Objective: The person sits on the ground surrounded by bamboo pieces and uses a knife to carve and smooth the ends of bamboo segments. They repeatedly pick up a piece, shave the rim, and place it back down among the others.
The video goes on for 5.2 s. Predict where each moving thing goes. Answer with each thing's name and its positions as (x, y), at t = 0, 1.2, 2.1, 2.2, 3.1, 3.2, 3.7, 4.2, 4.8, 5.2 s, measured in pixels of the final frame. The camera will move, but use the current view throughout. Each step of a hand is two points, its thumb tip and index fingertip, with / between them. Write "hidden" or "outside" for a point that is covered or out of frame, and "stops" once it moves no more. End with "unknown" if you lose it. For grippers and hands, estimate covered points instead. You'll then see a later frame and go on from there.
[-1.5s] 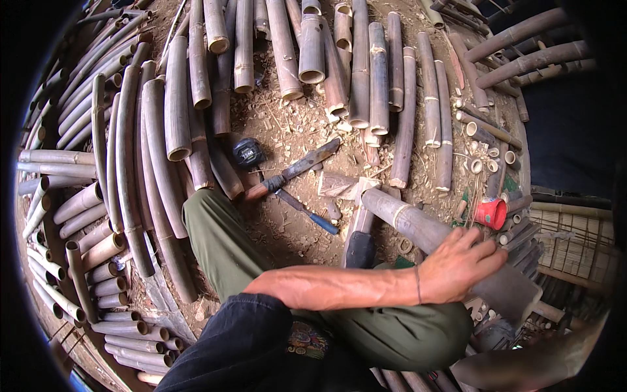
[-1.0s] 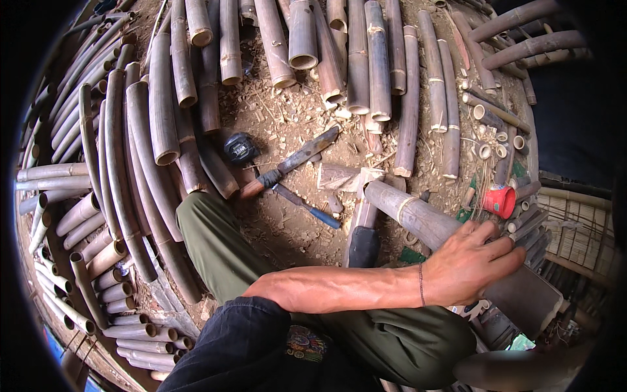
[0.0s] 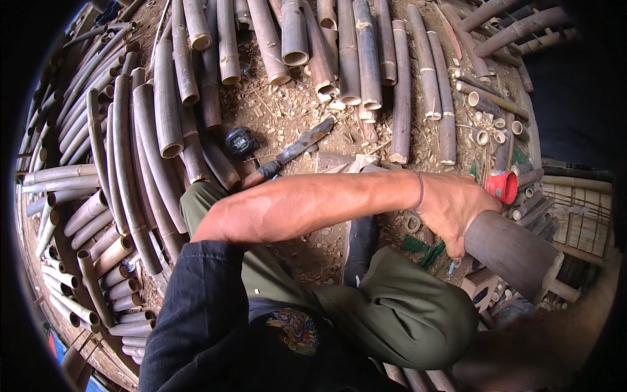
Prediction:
long bamboo tube: (470, 230) (413, 210) (343, 189) (350, 196) (423, 104) stops
wooden club mallet: (568, 333) (395, 230) (384, 215) stops
curved carving knife with dark handle: hidden (431, 216) (431, 216) (431, 216) (426, 201) (434, 209) (381, 205) (348, 196) (350, 196) (371, 222)
left hand: (453, 254)/(481, 228) (428, 251)/(459, 208) (351, 187)/(346, 161) (350, 188)/(353, 161) (423, 127)/(401, 122) (413, 136)/(393, 134) (349, 227)/(353, 207) (319, 212)/(327, 203) (325, 217)/(329, 207) (368, 252)/(357, 231)
right hand: (529, 333)/(559, 308) (386, 263)/(408, 253) (413, 258)/(456, 204) (413, 260)/(453, 204) (417, 217)/(427, 207) (425, 218)/(432, 210) (381, 204)/(369, 205) (356, 203)/(343, 208) (360, 201)/(347, 204) (366, 208)/(361, 220)

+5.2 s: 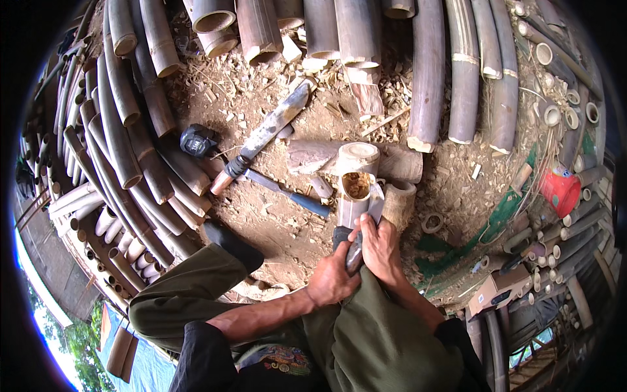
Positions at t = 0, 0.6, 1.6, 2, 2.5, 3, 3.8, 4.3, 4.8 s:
curved carving knife with dark handle: (359, 245) (321, 200) (359, 239) (412, 242) (394, 228) (379, 233) (360, 236) (351, 229) (375, 197)
left hand: (356, 272)/(349, 240) (281, 212)/(280, 199) (355, 268)/(343, 247) (401, 291)/(405, 238) (389, 208)/(408, 207) (378, 211)/(394, 211) (361, 224)/(367, 221) (360, 213)/(362, 215) (372, 182)/(388, 185)
right hand: (360, 217)/(356, 226) (340, 190)/(319, 187) (359, 220)/(355, 223) (391, 263)/(406, 221) (410, 245)/(407, 219) (393, 253)/(393, 227) (358, 253)/(363, 226) (352, 245)/(362, 216) (394, 206)/(395, 202)

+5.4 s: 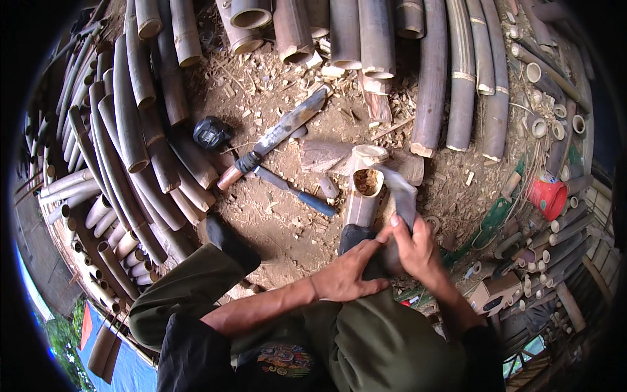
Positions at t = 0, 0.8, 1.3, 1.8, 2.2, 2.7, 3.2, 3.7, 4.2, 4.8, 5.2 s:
curved carving knife with dark handle: (404, 216) (321, 209) (374, 207) (328, 222) (330, 216) (354, 240) (407, 222) (395, 220) (362, 227) (397, 227) (407, 221)
left hand: (384, 280)/(382, 236) (303, 231)/(298, 210) (347, 189)/(343, 190) (300, 234)/(305, 220) (299, 213)/(299, 203) (346, 265)/(345, 240) (401, 217)/(413, 217) (388, 209)/(399, 232) (357, 220)/(355, 217) (392, 211)/(406, 214) (395, 203)/(414, 205)
right hand: (393, 219)/(392, 224) (334, 188)/(319, 201) (381, 186)/(368, 179) (348, 214)/(336, 215) (356, 215)/(336, 209) (357, 224)/(354, 227) (419, 234)/(415, 207) (406, 233)/(403, 222) (349, 239)/(358, 215) (415, 237)/(411, 220) (416, 227)/(416, 217)

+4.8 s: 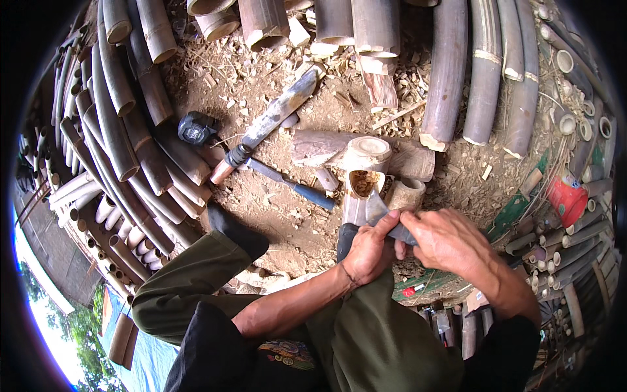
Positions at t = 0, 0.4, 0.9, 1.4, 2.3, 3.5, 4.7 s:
curved carving knife with dark handle: (398, 229) (408, 227) (367, 246) (385, 233) (393, 250) (332, 231) (359, 237)
left hand: (393, 212)/(410, 213) (396, 204)/(419, 206) (377, 229)/(385, 218) (380, 211)/(386, 238) (373, 297)/(366, 236) (296, 245)/(300, 227) (353, 268)/(350, 245)
right hand: (416, 243)/(413, 223) (417, 236)/(419, 224) (382, 260)/(385, 239) (391, 252)/(394, 235) (395, 252)/(382, 241) (351, 217)/(335, 214) (363, 212)/(358, 217)

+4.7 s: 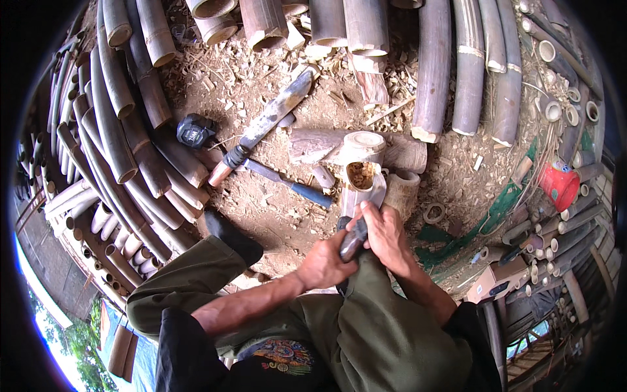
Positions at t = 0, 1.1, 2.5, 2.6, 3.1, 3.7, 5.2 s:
curved carving knife with dark handle: (359, 231) (434, 192) (388, 247) (384, 248) (387, 239) (376, 252) (416, 175)
left hand: (354, 263)/(350, 240) (380, 197)/(349, 166) (373, 199)/(364, 166) (375, 198)/(364, 166) (385, 189)/(356, 164) (357, 200)/(349, 164) (379, 170)/(359, 161)
right hand: (361, 205)/(356, 212) (426, 186)/(434, 174) (369, 269)/(371, 261) (368, 268)/(366, 262) (373, 255)/(373, 249) (366, 274)/(361, 266) (409, 161)/(416, 155)

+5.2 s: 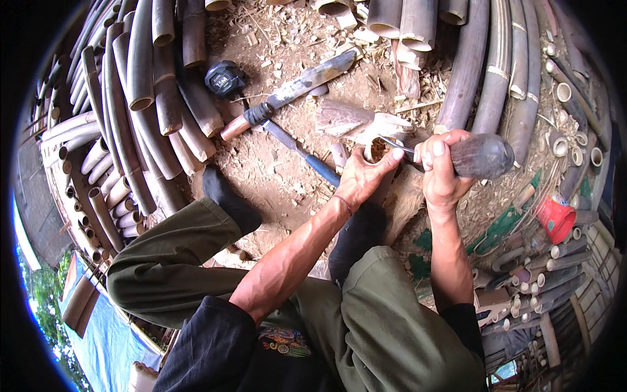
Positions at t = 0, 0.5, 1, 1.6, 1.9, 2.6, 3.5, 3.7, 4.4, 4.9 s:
long bamboo tube: (498, 69) (498, 69) (498, 69) (497, 80) (497, 87) (555, 163) (479, 376) (477, 387) (461, 387) (474, 290)
wooden club mallet: (404, 204) (404, 204) (404, 204) (404, 204) (404, 204) (404, 204) hidden hidden hidden (474, 310)
curved carving knife with dark handle: (441, 155) (465, 181) (464, 212) (457, 209) (457, 209) (457, 209) (457, 209) (457, 209) (457, 209) hidden
left hand: (398, 155)/(376, 151) (374, 202)/(350, 163) (396, 230)/(386, 213) (367, 209)/(360, 200) (447, 94)/(424, 83) unknown
right hand: (436, 141)/(443, 138) (459, 176)/(473, 161) (455, 220)/(459, 199) (499, 152)/(469, 126) (429, 227)/(428, 177) (376, 226)/(403, 222) outside outside outside (407, 332)/(447, 314)

